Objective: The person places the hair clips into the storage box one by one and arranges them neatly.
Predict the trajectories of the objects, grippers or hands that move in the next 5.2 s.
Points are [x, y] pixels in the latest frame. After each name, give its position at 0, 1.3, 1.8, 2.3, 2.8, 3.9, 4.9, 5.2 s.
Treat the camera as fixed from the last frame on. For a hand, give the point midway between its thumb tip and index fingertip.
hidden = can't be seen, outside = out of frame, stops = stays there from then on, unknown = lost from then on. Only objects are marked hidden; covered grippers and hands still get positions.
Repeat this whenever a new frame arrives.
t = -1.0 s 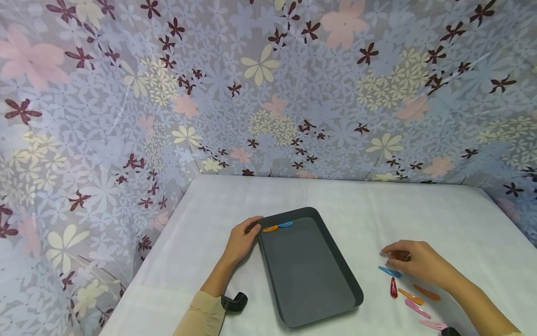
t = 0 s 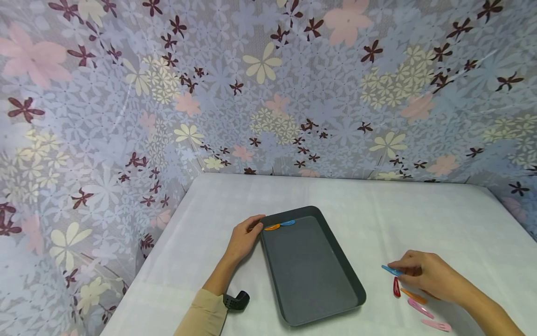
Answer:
blue hair clip: [392, 271] [370, 249] [358, 242] [350, 234] [336, 227] [316, 220] [303, 221] [302, 220]
right hand: [396, 271] [377, 251] [365, 243] [357, 235] [343, 227] [324, 220] [314, 219] [312, 219]

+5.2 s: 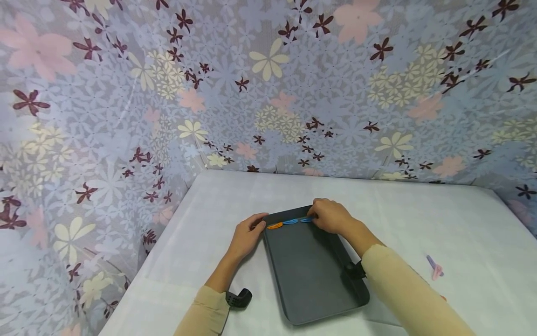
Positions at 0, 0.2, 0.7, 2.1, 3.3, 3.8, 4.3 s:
right hand: [316, 219] [316, 219] [318, 217] [316, 214] [348, 217] [357, 224] [372, 229]

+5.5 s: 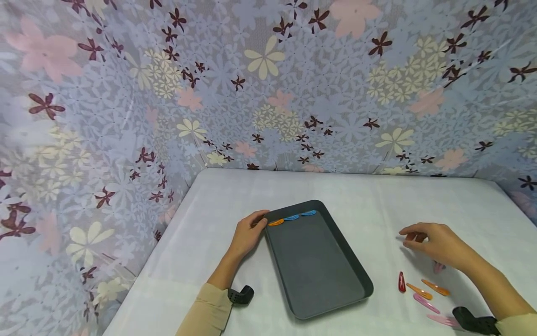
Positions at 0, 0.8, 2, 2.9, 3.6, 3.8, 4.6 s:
light pink hair clip: [439, 268] [439, 268] [444, 272] [441, 253] [443, 246] stops
right hand: [404, 239] [431, 246] [443, 264] [439, 248] [444, 246] stops

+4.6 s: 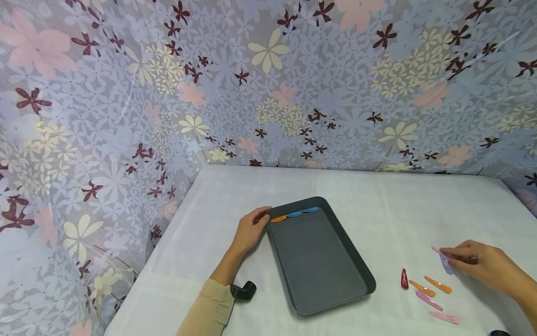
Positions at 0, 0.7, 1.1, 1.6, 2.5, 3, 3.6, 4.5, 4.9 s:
light pink hair clip: [441, 252] [432, 245] [415, 235] [385, 225] [361, 219] [349, 217] [335, 217] [314, 221] [311, 218]
right hand: [447, 256] [438, 247] [418, 236] [390, 228] [365, 220] [354, 218] [343, 217] [321, 220] [319, 219]

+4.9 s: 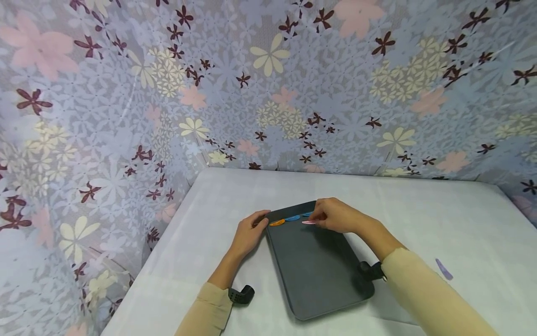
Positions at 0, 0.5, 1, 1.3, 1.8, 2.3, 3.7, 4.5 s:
light pink hair clip: [310, 222] [302, 225] [295, 228] [292, 228] [284, 232] [280, 230] stops
right hand: [318, 223] [309, 225] [302, 227] [299, 227] [291, 230] [288, 229] [285, 228] [289, 222]

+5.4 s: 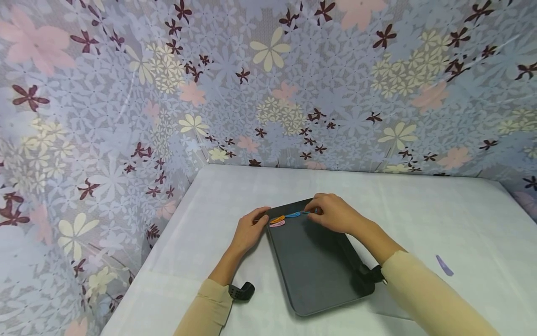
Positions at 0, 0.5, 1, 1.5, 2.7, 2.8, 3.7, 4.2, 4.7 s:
right hand: [313, 214] [327, 214] [332, 218] [345, 220] [376, 230] [378, 231] [393, 235] [408, 241] [422, 248]

